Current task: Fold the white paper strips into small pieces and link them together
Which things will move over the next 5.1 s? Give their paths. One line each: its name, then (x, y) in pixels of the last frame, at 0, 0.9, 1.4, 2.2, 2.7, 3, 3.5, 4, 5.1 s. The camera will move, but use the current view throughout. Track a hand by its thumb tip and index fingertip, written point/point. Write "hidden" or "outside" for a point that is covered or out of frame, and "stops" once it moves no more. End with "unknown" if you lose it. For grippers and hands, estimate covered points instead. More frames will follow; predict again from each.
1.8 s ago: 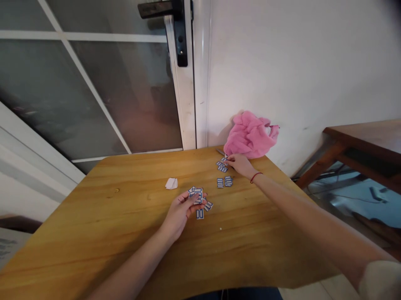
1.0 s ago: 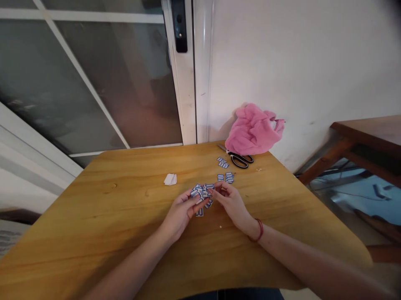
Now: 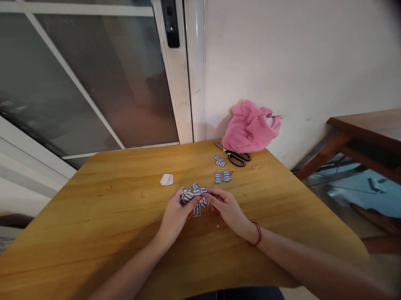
blue-and-white paper label bunch: (193, 195) (198, 191) (196, 195) (201, 193) (202, 196) (203, 198) (204, 203) (205, 201) (203, 200)
left hand: (200, 195)/(193, 198) (195, 191)/(196, 192) (200, 195)/(194, 200) (199, 196)/(196, 192) (198, 198)/(198, 198) (200, 202)/(200, 202) (203, 209)/(210, 192) (201, 206)/(207, 190) (200, 206)/(200, 188)
right hand: (204, 194)/(200, 197) (208, 190)/(207, 191) (207, 192)/(205, 195) (206, 196)/(202, 200) (208, 200)/(202, 201) (207, 201)/(202, 202) (205, 204)/(201, 204) (207, 202)/(203, 205) (207, 202)/(204, 206)

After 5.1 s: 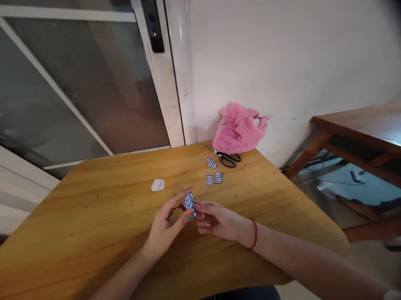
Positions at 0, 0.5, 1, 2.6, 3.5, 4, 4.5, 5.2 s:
blue-and-white paper label bunch: (190, 205) (191, 208) (191, 209) (191, 158) (184, 162) stops
left hand: (190, 211)/(190, 192) (185, 206)/(191, 197) (185, 206)/(190, 199) (169, 189)/(171, 183) (173, 194)/(175, 190) stops
right hand: (196, 206)/(194, 211) (197, 207)/(198, 211) (197, 208)/(198, 213) (193, 157)/(193, 160) (207, 147)/(208, 148) (212, 167)/(215, 165) (210, 157)/(210, 155) (209, 165)/(213, 163)

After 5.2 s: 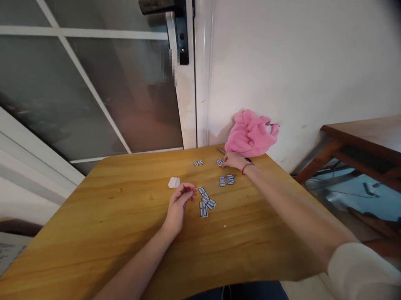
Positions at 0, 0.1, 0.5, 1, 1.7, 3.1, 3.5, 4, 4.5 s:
blue-and-white paper label strips: (220, 163) (219, 163) (219, 161) (217, 167) (211, 168) (207, 195) stops
left hand: (192, 192)/(194, 189) (192, 191)/(194, 189) (194, 192)/(195, 189) (198, 193)/(198, 190) (199, 191)/(197, 185) (206, 197)/(207, 197) (207, 198)/(207, 197) (203, 196)/(202, 192) (204, 196)/(206, 194)
right hand: (221, 167)/(224, 165) (221, 167)/(223, 166) (220, 162)/(220, 160) (218, 169)/(217, 167) (211, 170)/(212, 168) (211, 196)/(211, 199) (210, 198)/(211, 199) (214, 192)/(214, 195) (212, 194)/(213, 197)

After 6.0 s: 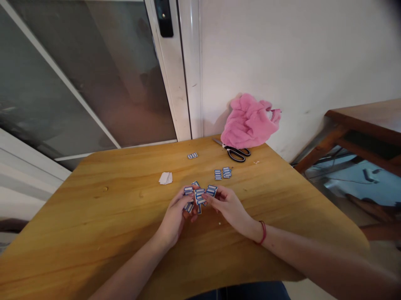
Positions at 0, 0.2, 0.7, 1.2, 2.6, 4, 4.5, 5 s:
blue-and-white paper label strips: (199, 196) (197, 196) (186, 196) (195, 201) (186, 206) stops
right hand: (203, 194)/(205, 198) (202, 197)/(204, 200) (207, 191)/(206, 200) (202, 200)/(203, 192) (226, 175)/(228, 171) (230, 163)/(232, 161) (227, 166)/(226, 166) (224, 167)/(224, 168)

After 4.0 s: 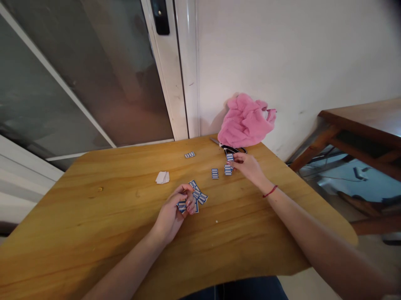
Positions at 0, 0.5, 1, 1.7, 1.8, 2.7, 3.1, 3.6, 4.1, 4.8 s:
blue-and-white paper label strips: (182, 206) (182, 206) (182, 206) (182, 205) (182, 205) (186, 201) (193, 205) (200, 208) (198, 198) (200, 201)
small blue-and-white paper piece: (215, 173) (215, 173) (215, 173) (215, 173) (215, 173) (225, 174) hidden hidden hidden hidden
left hand: (190, 196)/(192, 192) (190, 196)/(192, 191) (190, 197)/(193, 193) (190, 196)/(192, 191) (191, 197)/(192, 190) (186, 195)/(195, 186) (194, 208)/(204, 185) (207, 219)/(209, 189) (201, 199)/(204, 185) (206, 203)/(207, 188)
right hand: (227, 162)/(229, 160) (224, 165)/(223, 165) (221, 166)/(221, 167) (227, 178)/(224, 170) (226, 177)/(228, 169) (225, 171)/(224, 165) (209, 182)/(204, 179) (199, 202)/(199, 200) (204, 192)/(205, 191) (205, 188)/(205, 190)

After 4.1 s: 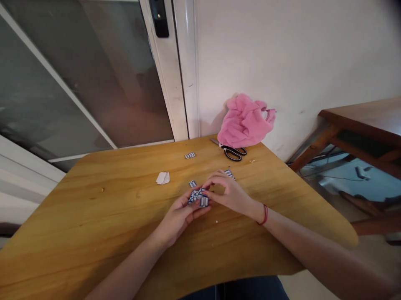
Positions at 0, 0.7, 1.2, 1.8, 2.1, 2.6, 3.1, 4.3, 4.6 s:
left hand: (201, 199)/(204, 185) (206, 203)/(207, 188) (201, 197)/(200, 184) (205, 200)/(203, 184) (208, 205)/(203, 182) (201, 197)/(199, 183) (201, 199)/(201, 184) (198, 198)/(199, 185) (194, 195)/(192, 179)
right hand: (204, 192)/(205, 191) (205, 188)/(205, 191) (227, 166)/(227, 168) (210, 182)/(209, 183) (201, 196)/(201, 196) (206, 185)/(208, 189) (204, 189)/(206, 190) (197, 197)/(199, 193) (200, 191)/(200, 192)

